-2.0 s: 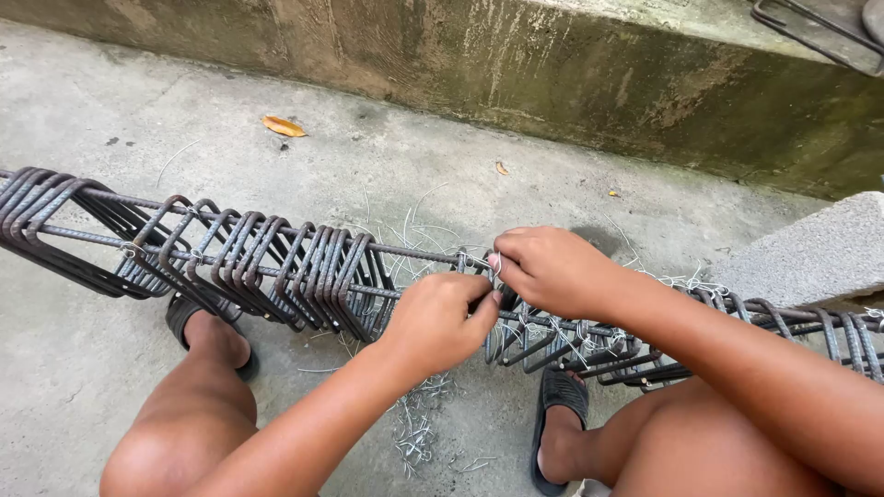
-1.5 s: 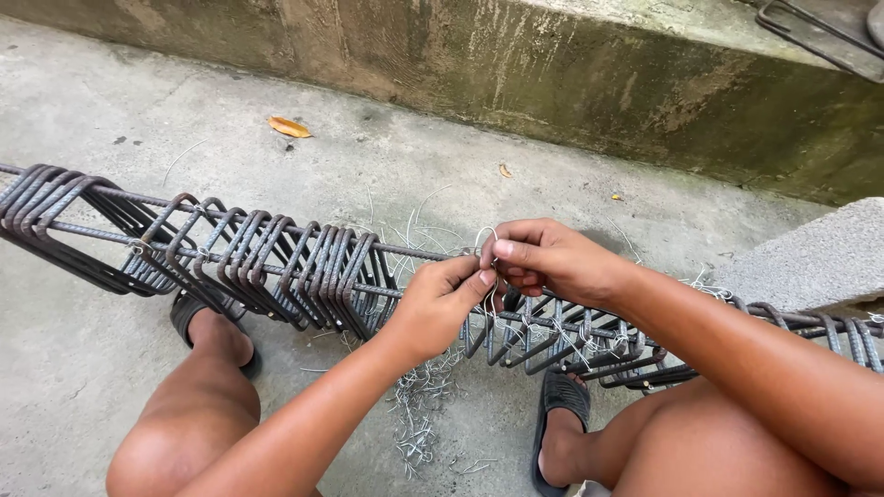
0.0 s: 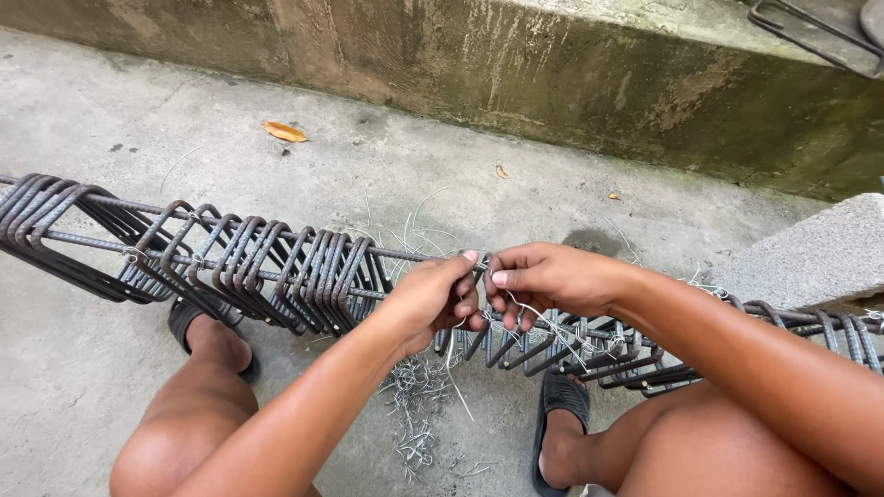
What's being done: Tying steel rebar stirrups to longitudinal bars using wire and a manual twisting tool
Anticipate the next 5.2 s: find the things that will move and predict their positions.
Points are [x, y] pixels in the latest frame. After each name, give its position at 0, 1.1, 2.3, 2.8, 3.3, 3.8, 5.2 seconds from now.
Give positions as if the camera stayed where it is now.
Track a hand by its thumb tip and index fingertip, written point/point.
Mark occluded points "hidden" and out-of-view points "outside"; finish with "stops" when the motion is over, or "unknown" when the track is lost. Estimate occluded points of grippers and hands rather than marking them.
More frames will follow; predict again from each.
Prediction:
piece of silver tie wire: [463, 320] [497, 313] [480, 309] [492, 344] [489, 354] [513, 414] [512, 330]
left hand: [471, 250]/[462, 287] [488, 305]/[493, 345] [486, 302]/[493, 338] [490, 359]/[483, 397] [481, 362]/[465, 405] [506, 424]/[494, 469] [450, 359]/[415, 407]
right hand: [495, 275]/[492, 290] [499, 330]/[534, 322] [495, 294]/[479, 274] [518, 356]/[520, 343] [504, 325]/[481, 323] [523, 408]/[514, 388] [565, 286]/[600, 283]

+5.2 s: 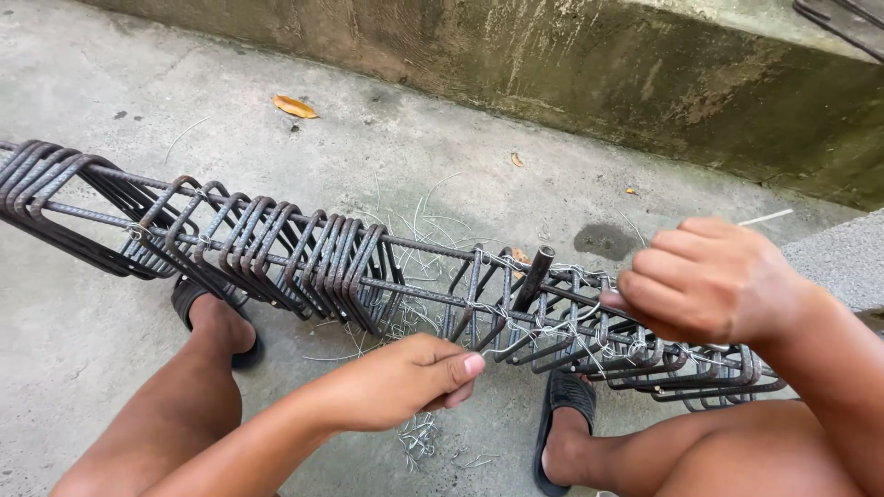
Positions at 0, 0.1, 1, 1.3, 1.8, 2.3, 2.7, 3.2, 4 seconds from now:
piece of silver tie wire: [546, 331] [538, 336] [559, 323] [555, 308] [567, 303] [558, 329] [553, 314] [546, 280] [532, 290]
left hand: [478, 358]/[440, 405] [474, 355]/[436, 400] [534, 312]/[508, 374] [523, 281]/[500, 344] [537, 294]/[490, 342] [535, 337]/[485, 371] [532, 312]/[489, 354] [531, 292]/[509, 345] [495, 301]/[464, 349]
right hand: [605, 288]/[643, 288] [597, 303]/[643, 302] [584, 303]/[613, 302] [579, 296]/[615, 294] [591, 291]/[639, 296] [584, 318]/[633, 315] [565, 308]/[615, 292] [566, 271]/[626, 267] [563, 287]/[622, 286]

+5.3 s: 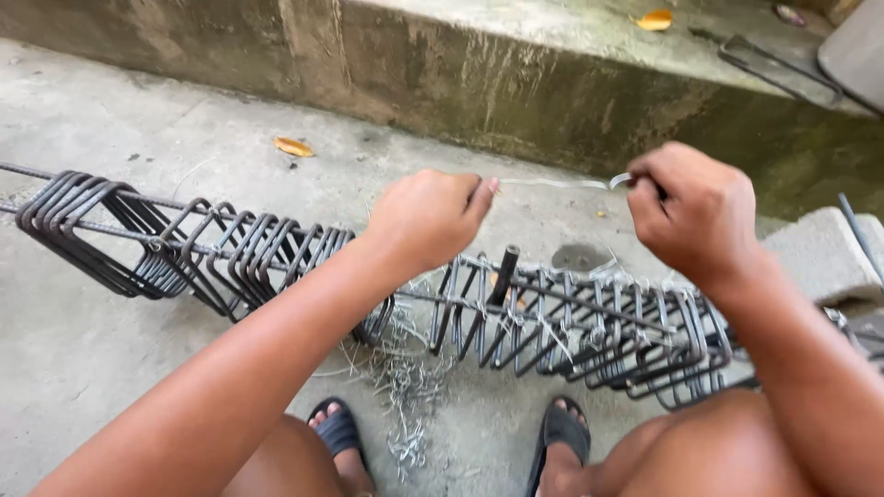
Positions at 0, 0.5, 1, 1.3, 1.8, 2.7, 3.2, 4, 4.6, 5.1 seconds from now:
piece of silver tie wire: [559, 184] [567, 207] [569, 215] [573, 225] [569, 249] [546, 235] [530, 225] [512, 154] [549, 137] [569, 220]
left hand: [490, 182]/[461, 214] [509, 194]/[479, 207] [513, 197]/[487, 214] [516, 216]/[482, 242] [493, 245]/[460, 265] [490, 246]/[502, 251] [478, 241]/[479, 255] [475, 126]/[495, 131] [531, 120]/[550, 137] [571, 238]/[558, 233]
right hand: [651, 178]/[636, 179] [641, 216]/[627, 216] [633, 232]/[631, 233] [632, 229]/[651, 245] [654, 251]/[660, 282] [626, 173]/[596, 185] [594, 220]/[580, 212] [526, 238]/[511, 242] [552, 224]/[539, 226] [611, 226]/[601, 205]

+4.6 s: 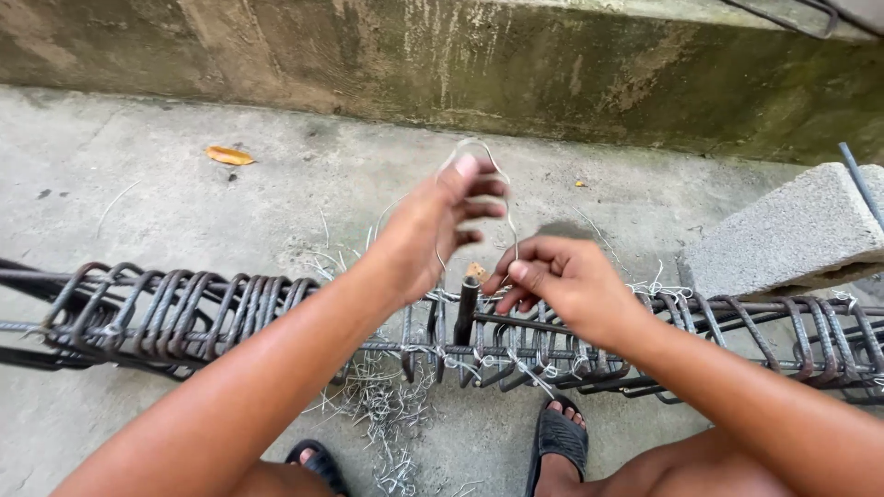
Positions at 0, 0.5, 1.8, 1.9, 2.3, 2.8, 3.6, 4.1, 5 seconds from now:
piece of silver tie wire: [495, 166] [532, 254] [441, 338] [448, 369] [487, 352] [484, 318] [488, 362] [494, 374] [486, 328]
left hand: [467, 159]/[496, 165] [536, 278]/[522, 269] [427, 377]/[404, 352] [433, 402]/[412, 378] [466, 364]/[448, 357] [469, 323]/[465, 323] [462, 359]/[451, 355] [455, 365]/[459, 371] [476, 338]/[445, 319]
right hand: [513, 264]/[499, 266] [579, 258]/[566, 231] [440, 359]/[504, 371] [450, 383]/[518, 384] [494, 356]/[550, 369] [494, 323]/[537, 342] [508, 380]/[537, 376] [514, 399]/[543, 393] [500, 349]/[557, 377]

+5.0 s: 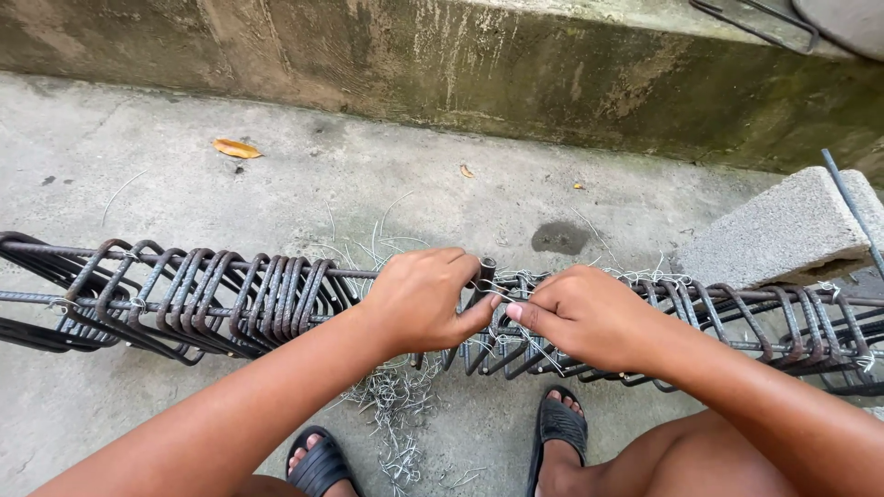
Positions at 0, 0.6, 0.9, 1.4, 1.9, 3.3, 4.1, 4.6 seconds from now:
piece of silver tie wire: [504, 293] [514, 321] [513, 304] [516, 324] [520, 272] [539, 263] [520, 245] [524, 264]
left hand: [495, 302]/[463, 287] [495, 334]/[453, 324] [486, 314]/[457, 313] [489, 318]/[474, 315] [514, 302]/[503, 301] [506, 265]/[513, 286] [500, 231]/[519, 246] [518, 261]/[505, 289]
right hand: [518, 310]/[572, 337] [537, 336]/[593, 344] [532, 311]/[583, 322] [538, 338]/[565, 345] [554, 318]/[540, 272] [580, 261]/[576, 265] [525, 288]/[526, 303] [521, 287]/[532, 314]

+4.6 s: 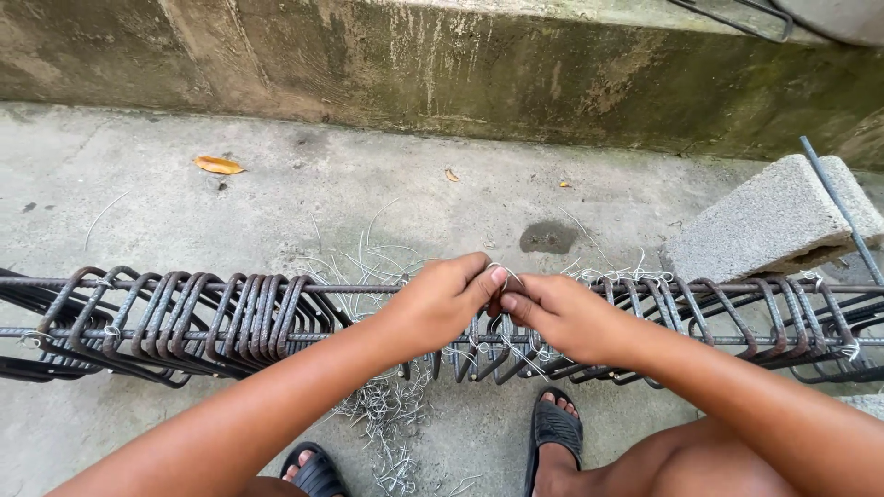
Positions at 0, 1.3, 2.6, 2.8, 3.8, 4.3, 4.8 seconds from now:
piece of silver tie wire: [506, 273] [569, 254] [323, 269] [320, 247] [372, 290] [380, 289] [387, 289]
steel wire twisting tool: hidden hidden [472, 302] [514, 282] [672, 222] [652, 231] [659, 246]
rectangular rebar stirrup: [329, 309] [329, 309] [329, 309] [329, 309] [338, 359] [380, 356] [372, 365]
left hand: [499, 271]/[489, 299] [563, 281]/[558, 280] [311, 278]/[312, 275] [303, 266]/[294, 267] [339, 312]/[339, 312] [379, 309]/[372, 316] [376, 308]/[365, 330]
right hand: [504, 297]/[517, 323] [582, 226]/[620, 271] [504, 310]/[518, 299] [544, 299]/[545, 289] [664, 242]/[678, 257] [646, 251]/[657, 261] [644, 257]/[662, 277]

